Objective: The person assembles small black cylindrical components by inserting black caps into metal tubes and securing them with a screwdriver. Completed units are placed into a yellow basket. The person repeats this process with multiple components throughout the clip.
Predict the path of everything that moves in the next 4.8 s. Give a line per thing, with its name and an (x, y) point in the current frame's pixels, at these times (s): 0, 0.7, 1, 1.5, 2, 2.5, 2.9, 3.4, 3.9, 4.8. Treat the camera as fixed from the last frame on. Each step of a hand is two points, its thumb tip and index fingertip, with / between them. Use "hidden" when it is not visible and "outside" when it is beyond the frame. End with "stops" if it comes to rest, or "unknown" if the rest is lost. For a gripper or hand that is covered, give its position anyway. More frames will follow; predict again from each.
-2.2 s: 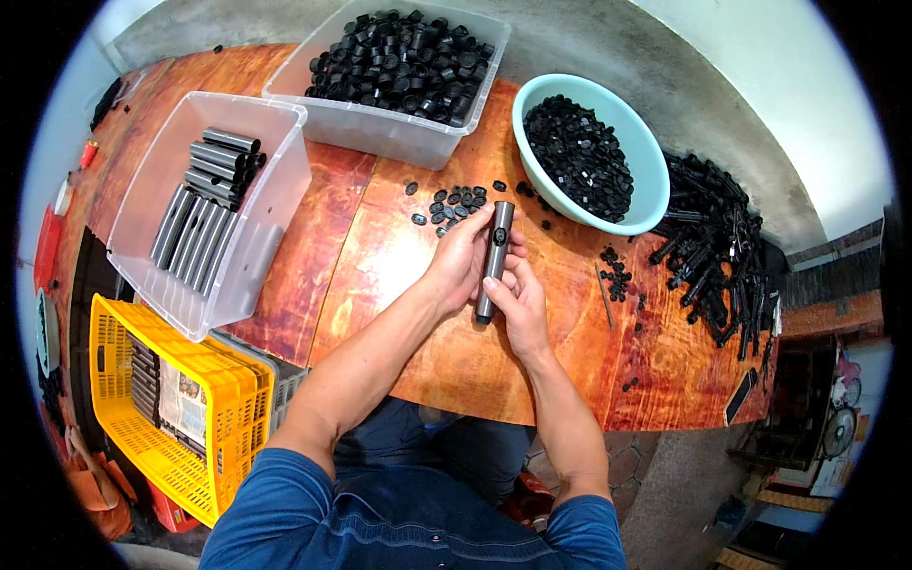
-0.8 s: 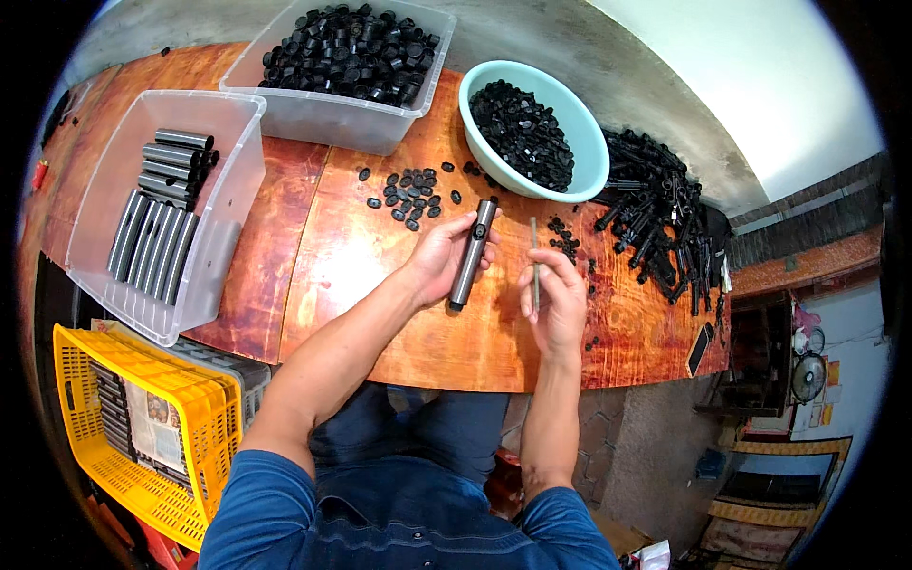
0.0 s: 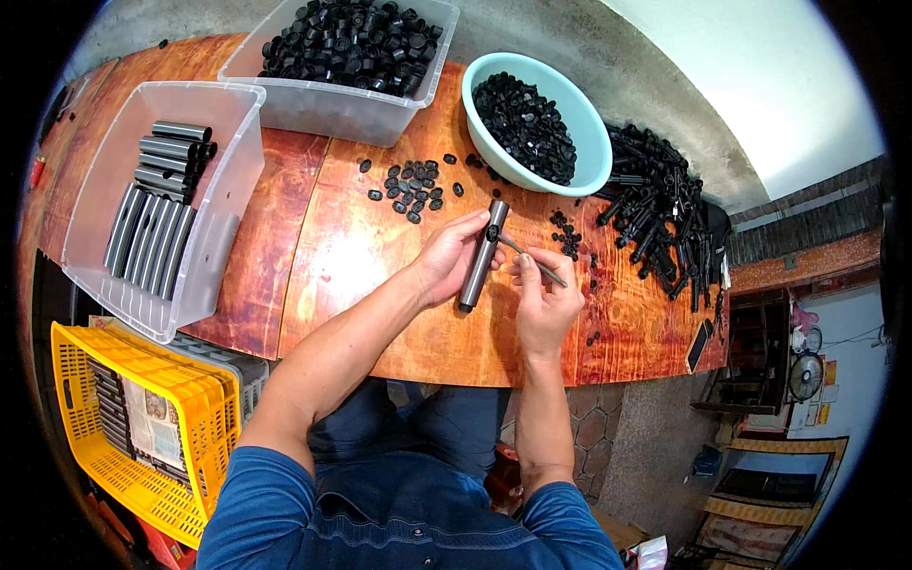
gray metal tube with black tip: (483, 255) (485, 258) (486, 258) (482, 258) (483, 259) (480, 256) (478, 255) (475, 254) (470, 248) (427, 217)
left hand: (485, 212)/(502, 218) (486, 212)/(505, 215) (487, 213)/(506, 216) (491, 217)/(508, 215) (493, 215)/(513, 214) (489, 211)/(508, 211) (486, 210)/(507, 209) (486, 209)/(506, 209) (459, 186)/(499, 209) (401, 149)/(426, 170)
right hand: (526, 258)/(531, 253) (524, 253)/(530, 256) (517, 252)/(523, 255) (523, 255)/(527, 257) (518, 256)/(521, 261) (529, 254)/(531, 254) (536, 248)/(535, 250) (539, 242)/(537, 246) (545, 272)/(545, 257) (520, 280)/(523, 271)

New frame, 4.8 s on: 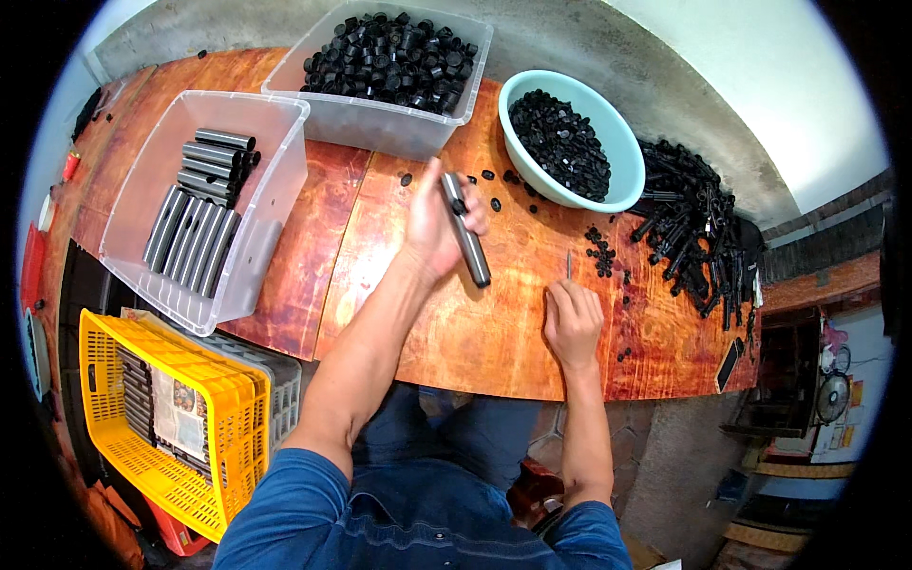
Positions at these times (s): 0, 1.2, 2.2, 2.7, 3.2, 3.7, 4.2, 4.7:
gray metal tube with black tip: (465, 229) (427, 203) (467, 249) (449, 243) (452, 242) (454, 243) (467, 248) (482, 253)
small black oval cap: hidden (478, 236) hidden hidden hidden hidden (473, 222) (496, 229)
left hand: (441, 163)/(465, 184) (412, 147)/(443, 147) (498, 216)/(489, 218) (478, 213)/(474, 204) (477, 213)/(475, 200) (486, 217)/(479, 201) (469, 185)/(495, 200) (481, 200)/(496, 203)
right hand: (554, 293)/(557, 285) (490, 241)/(493, 226) (506, 233)/(509, 222) (495, 225)/(494, 215) (500, 222)/(491, 214) (494, 235)/(490, 220) (505, 235)/(510, 217) (501, 241)/(506, 221)

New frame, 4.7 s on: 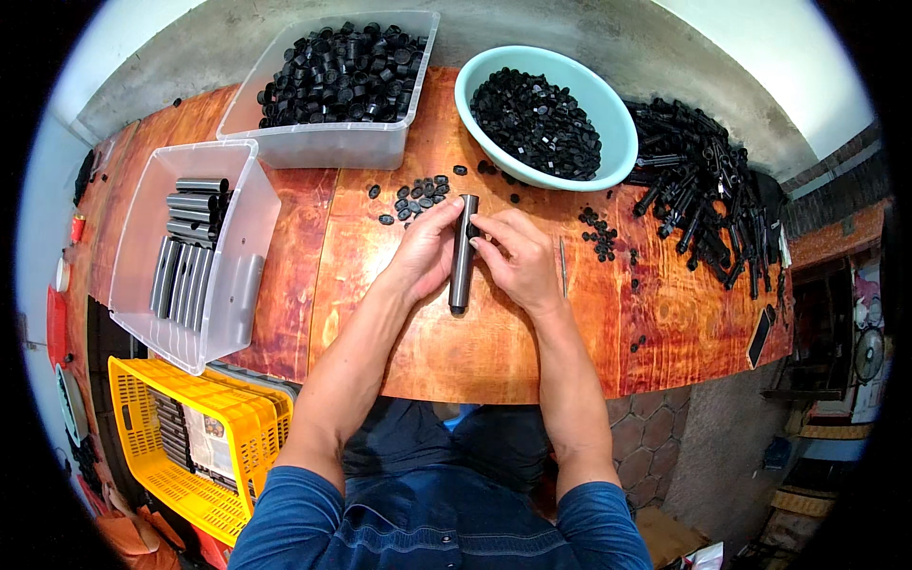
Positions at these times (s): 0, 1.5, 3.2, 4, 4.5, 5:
gray metal tube with black tip: (463, 255) (474, 265) (480, 259) (474, 252) (433, 271) (437, 281)
left hand: (453, 199)/(471, 200) (496, 225)/(498, 205) (490, 230)/(496, 254) (491, 232)/(501, 238) (436, 280)/(435, 251) (442, 292)/(439, 259)
right hand: (478, 240)/(479, 219) (501, 213)/(500, 207) (490, 215)/(496, 196) (494, 209)/(499, 191) (453, 264)/(446, 251) (463, 276)/(460, 267)

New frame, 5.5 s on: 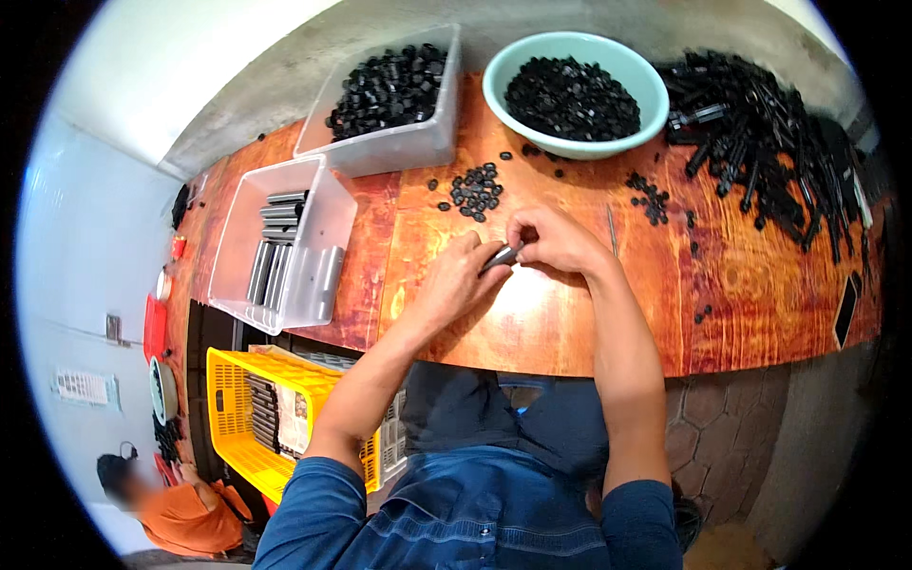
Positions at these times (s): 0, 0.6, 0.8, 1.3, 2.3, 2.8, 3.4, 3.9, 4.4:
gray metal tube with black tip: (496, 261) (516, 260) (515, 256) (522, 262) (339, 436) (289, 463) hidden hidden hidden
left hand: (503, 272)/(501, 248) (520, 269)/(508, 251) (522, 268)/(512, 249) (526, 273)/(516, 253) (318, 420)/(329, 410) (274, 455)/(279, 456) (306, 454)/(306, 458) (321, 461)/(308, 456) (320, 468)/(313, 465)
right hand: (522, 260)/(517, 249) (498, 205)/(510, 207) (501, 202)/(514, 207) (512, 201)/(522, 208) (544, 156)/(545, 174) (561, 150)/(566, 158) (576, 143)/(584, 146) (577, 147)/(589, 144) (571, 152)/(583, 156)

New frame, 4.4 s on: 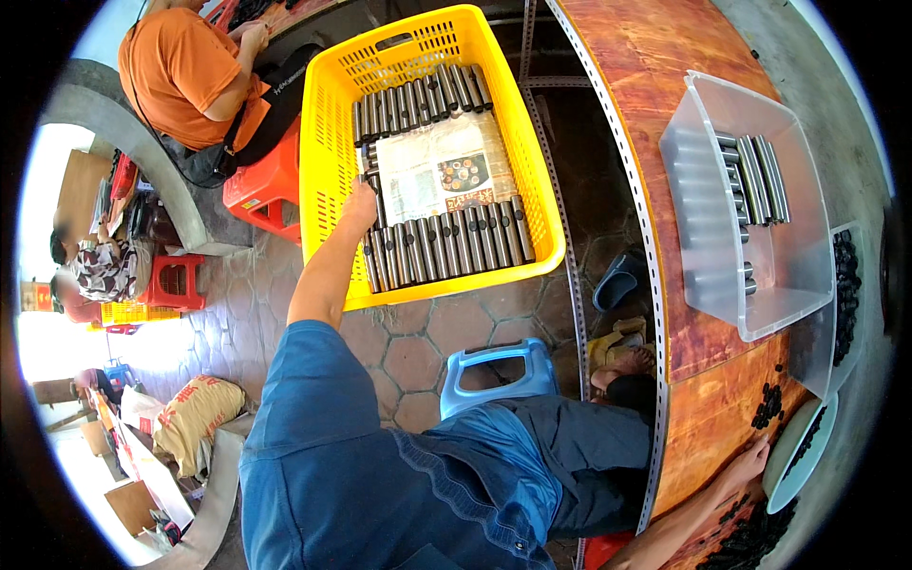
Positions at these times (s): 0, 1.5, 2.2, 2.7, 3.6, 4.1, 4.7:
hollow gray metal tube: hidden hidden hidden hidden (798, 222) (771, 423) (764, 420)
left hand: (365, 205)/(363, 193) (367, 198)/(369, 188) (488, 139)/(494, 124) (772, 341)/(794, 339) (801, 224)/(830, 204) (797, 405)/(803, 388) (783, 399)/(781, 404)

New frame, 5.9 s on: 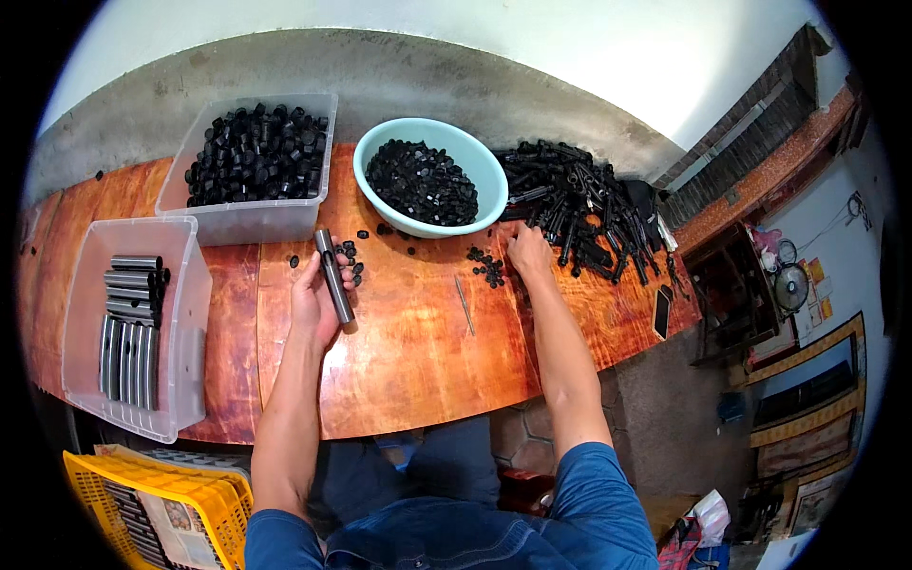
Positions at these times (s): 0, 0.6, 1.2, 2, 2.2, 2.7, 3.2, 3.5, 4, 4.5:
long black plastic insert: hidden (470, 262) (384, 298) (383, 307) (391, 308) (389, 344) stops
left hand: (315, 252)/(334, 239) (344, 262)/(354, 246) (347, 259)/(351, 245) (356, 262)/(355, 251) (337, 252)/(353, 249) (300, 255)/(325, 254) (298, 254)/(325, 249) (299, 254)/(326, 249) (306, 257)/(336, 252) (319, 258)/(347, 245)
right hand: (516, 238)/(522, 228) (493, 304)/(495, 284) (420, 324)/(402, 317) (399, 317)/(381, 325) (399, 325)/(392, 329) (399, 364)/(401, 352) (391, 358)/(394, 348) stops

